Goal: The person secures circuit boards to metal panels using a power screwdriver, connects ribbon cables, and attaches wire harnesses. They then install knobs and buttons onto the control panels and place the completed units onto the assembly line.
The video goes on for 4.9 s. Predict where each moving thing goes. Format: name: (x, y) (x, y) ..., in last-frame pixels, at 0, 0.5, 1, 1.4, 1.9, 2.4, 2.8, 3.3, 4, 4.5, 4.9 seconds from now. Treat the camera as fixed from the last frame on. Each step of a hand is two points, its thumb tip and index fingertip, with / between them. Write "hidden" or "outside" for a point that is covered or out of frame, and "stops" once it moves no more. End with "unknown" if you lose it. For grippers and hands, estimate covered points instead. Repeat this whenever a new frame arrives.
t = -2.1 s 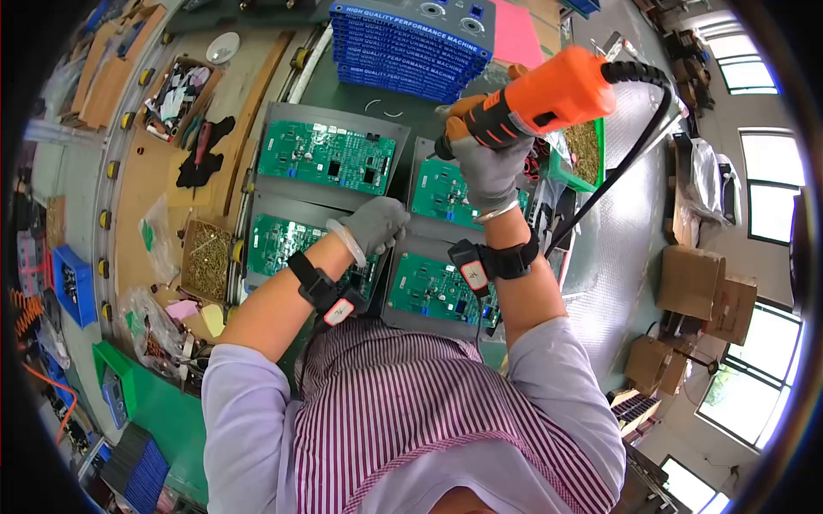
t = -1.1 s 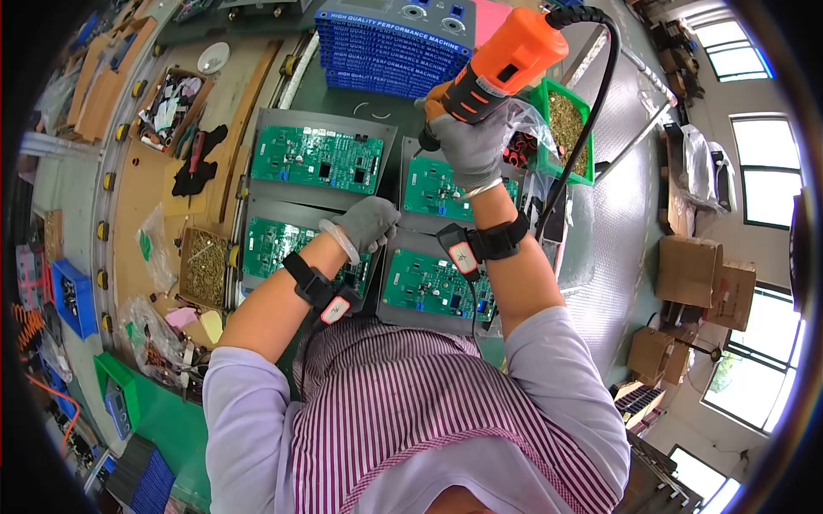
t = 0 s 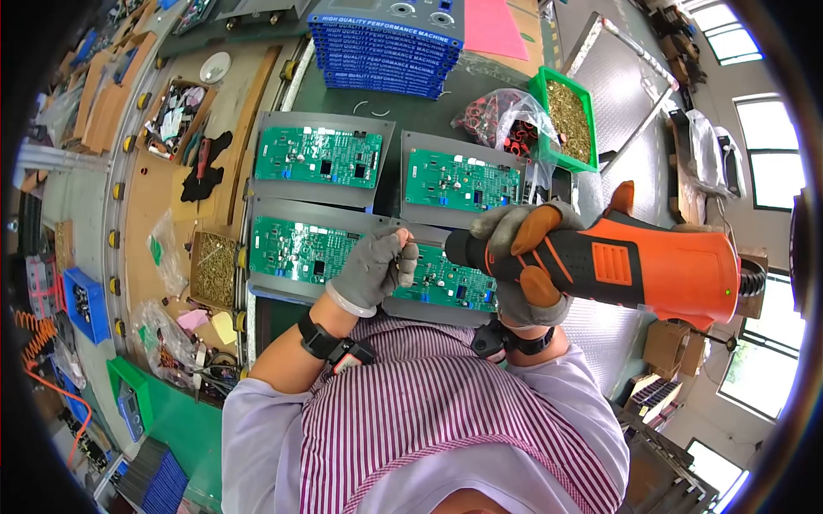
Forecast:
orange and black electric screwdriver: (602, 263) (638, 284) (647, 368) (637, 314) (562, 199) (503, 177) (462, 154) (497, 160) (551, 384) (406, 458) (435, 418)
left hand: (402, 231)/(405, 242) (466, 248)/(459, 266) (486, 288)/(491, 288) (466, 272)/(472, 264) (395, 211)/(381, 209) (403, 211)/(392, 207) (420, 204)/(417, 197) (407, 204)/(399, 195) (367, 278)/(367, 283) (325, 289)/(330, 301) (331, 276)/(337, 290)
right hand: (559, 284)/(525, 237) (570, 331)/(649, 268) (592, 388)/(668, 358) (586, 343)/(650, 299) (486, 198)/(503, 192) (437, 184)/(445, 172) (407, 180)/(433, 124) (418, 182)/(425, 162) (514, 394)/(470, 347) (370, 443)/(354, 397) (378, 398)/(381, 360)

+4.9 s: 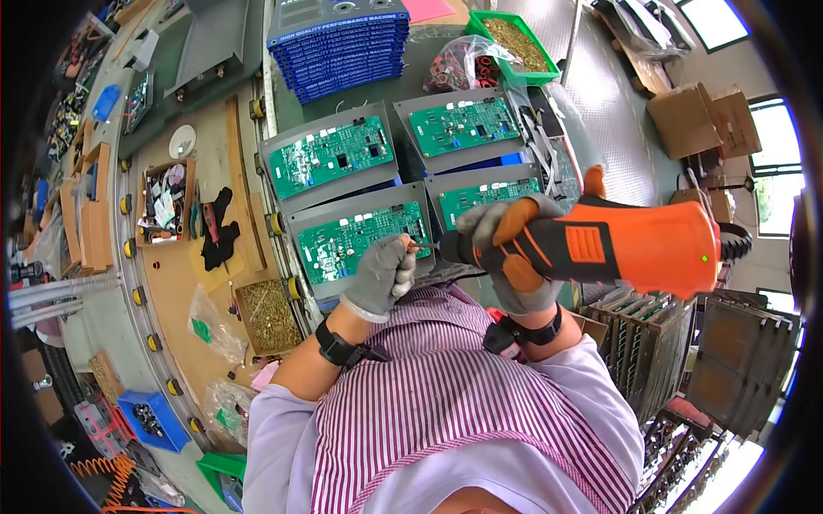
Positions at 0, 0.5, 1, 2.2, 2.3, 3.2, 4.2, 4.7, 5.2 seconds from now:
orange and black electric screwdriver: (583, 245) (538, 186) (512, 165) (573, 227) (569, 231) (500, 235) (545, 214) (492, 159) (420, 189)
left hand: (400, 237)/(409, 253) (386, 221)/(391, 227) (386, 221)/(390, 227) (395, 229)/(403, 243) (404, 231)/(408, 242) (367, 211)/(375, 211) (374, 226)/(382, 233) (335, 211)/(342, 207) (303, 240)/(310, 241)
right hand: (531, 257)/(511, 230) (458, 187)/(470, 172) (437, 181)/(444, 171) (497, 251)/(500, 224) (498, 247)/(502, 223) (464, 233)/(455, 206) (445, 237)/(452, 223) (399, 203)/(411, 179) (346, 236)/(342, 226)

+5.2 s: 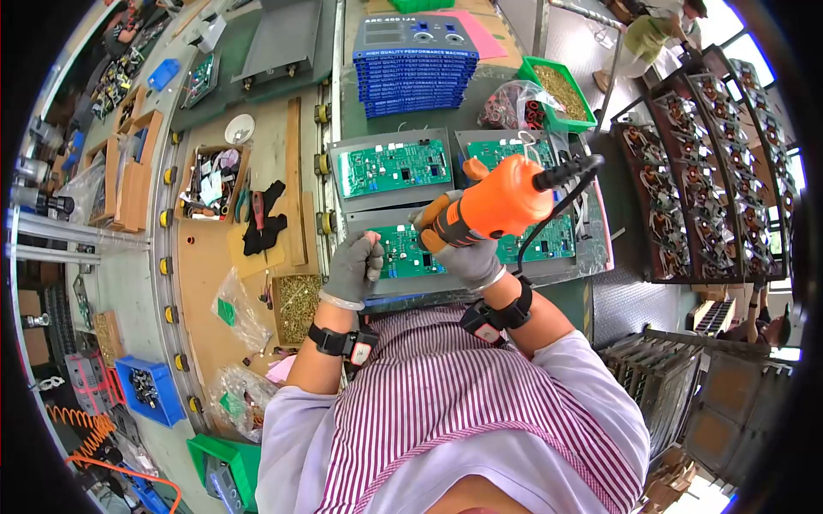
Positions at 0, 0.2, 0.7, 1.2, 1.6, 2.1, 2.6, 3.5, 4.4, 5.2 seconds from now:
orange and black electric screwdriver: (486, 208) (487, 219) (431, 245) (483, 239) (500, 257) (445, 241) (397, 250) (378, 256) (420, 266) (429, 226)
left hand: (371, 236)/(375, 239) (382, 244)/(384, 244) (384, 270)/(385, 272) (388, 258)/(389, 264) (389, 262)/(393, 271) (326, 269)/(338, 274) (335, 283)/(345, 283) (341, 287)/(345, 290) (352, 284)/(358, 289) (327, 278)/(342, 276)
right hand: (426, 234)/(427, 225) (426, 246)/(428, 236) (395, 285)/(407, 241) (425, 270)/(437, 230) (428, 287)/(436, 268) (378, 272)/(378, 265) (349, 286)/(347, 273) (339, 298)/(336, 273) (362, 308)/(357, 286) (369, 258)/(367, 248)

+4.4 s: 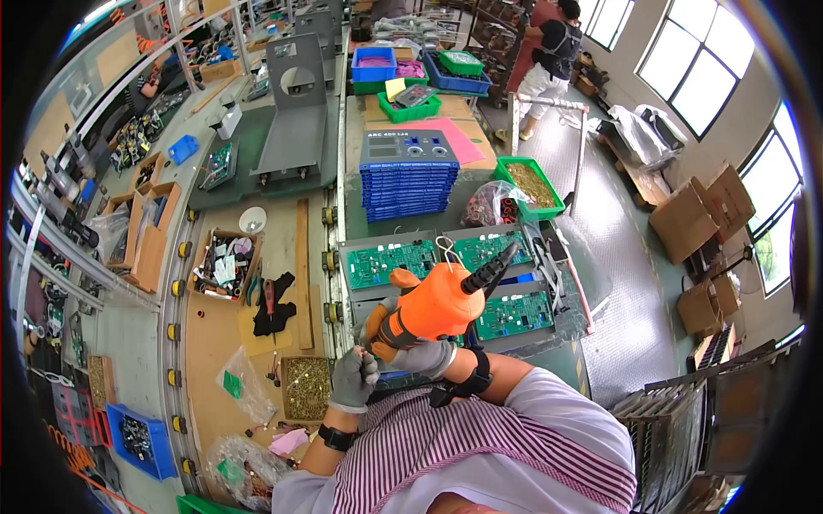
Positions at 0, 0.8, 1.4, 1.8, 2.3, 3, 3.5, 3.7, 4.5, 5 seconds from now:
orange and black electric screwdriver: (422, 312) (427, 281) (392, 258) (364, 252) (434, 267) (522, 230) (498, 217) (500, 218) (483, 206) (549, 259)
left hand: (360, 353)/(366, 357) (338, 343)/(351, 345) (350, 345)/(353, 345) (353, 342)/(357, 342) (353, 325)/(362, 332) (412, 276)/(417, 281) (418, 269)/(414, 247) (417, 272)/(414, 249) (420, 275)/(415, 249) (311, 365)/(305, 363)
right hand: (374, 351)/(370, 330) (379, 311)/(378, 301) (354, 293)/(356, 285) (337, 295)/(345, 256) (379, 300)/(382, 286) (471, 240)/(480, 232) (458, 231)/(464, 223) (459, 231)/(464, 223) (448, 226)/(461, 207) (498, 275)/(510, 258)

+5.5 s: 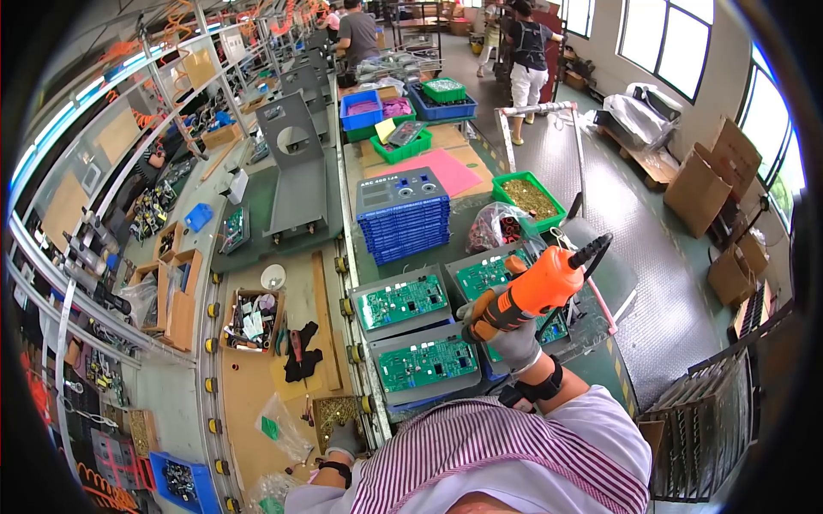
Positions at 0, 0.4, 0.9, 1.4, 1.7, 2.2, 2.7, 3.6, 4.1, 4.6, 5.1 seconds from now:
orange and black electric screwdriver: (525, 296) (534, 299) (530, 300) (532, 299) (534, 297) (528, 307) (525, 301) (505, 261) (469, 207) (456, 208) (440, 202)
left hand: (363, 439)/(352, 425) (353, 433)/(351, 429) (347, 431)/(342, 428) (342, 429)/(344, 427) (339, 425)/(340, 423) (406, 350)/(417, 354) (414, 344)/(423, 343) (407, 327)/(418, 331) (398, 306)/(396, 304) (425, 305)/(409, 286) (425, 305)/(409, 289)
right hand: (473, 325)/(478, 311) (479, 331)/(485, 311) (475, 335)/(482, 311) (476, 334)/(484, 304) (481, 332)/(485, 311) (470, 337)/(469, 326) (461, 334)/(464, 312) (448, 293)/(453, 281) (437, 228)/(450, 213) (429, 234)/(442, 214) (420, 231)/(431, 206)

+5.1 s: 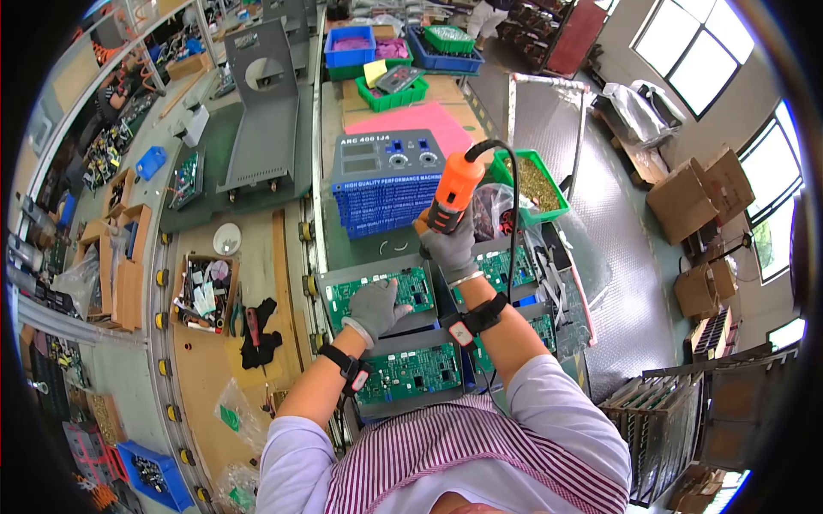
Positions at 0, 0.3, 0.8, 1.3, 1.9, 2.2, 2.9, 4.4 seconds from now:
orange and black electric screwdriver: (453, 194) (491, 211) (533, 293) (557, 331) (564, 361) (556, 365) (443, 337) (322, 290)
left hand: (409, 308)/(390, 285) (407, 300)/(391, 284) (385, 328)/(386, 336) (388, 348)/(394, 344) (388, 358)/(397, 353) (386, 363)/(396, 359) (323, 365)/(329, 356) (327, 325)/(331, 327)
right hand: (420, 227)/(440, 197) (439, 234)/(449, 225) (455, 325)/(466, 304) (474, 366)/(488, 346) (477, 393)/(491, 376) (468, 398)/(484, 386) (374, 360)/(374, 352) (297, 326)/(297, 310)

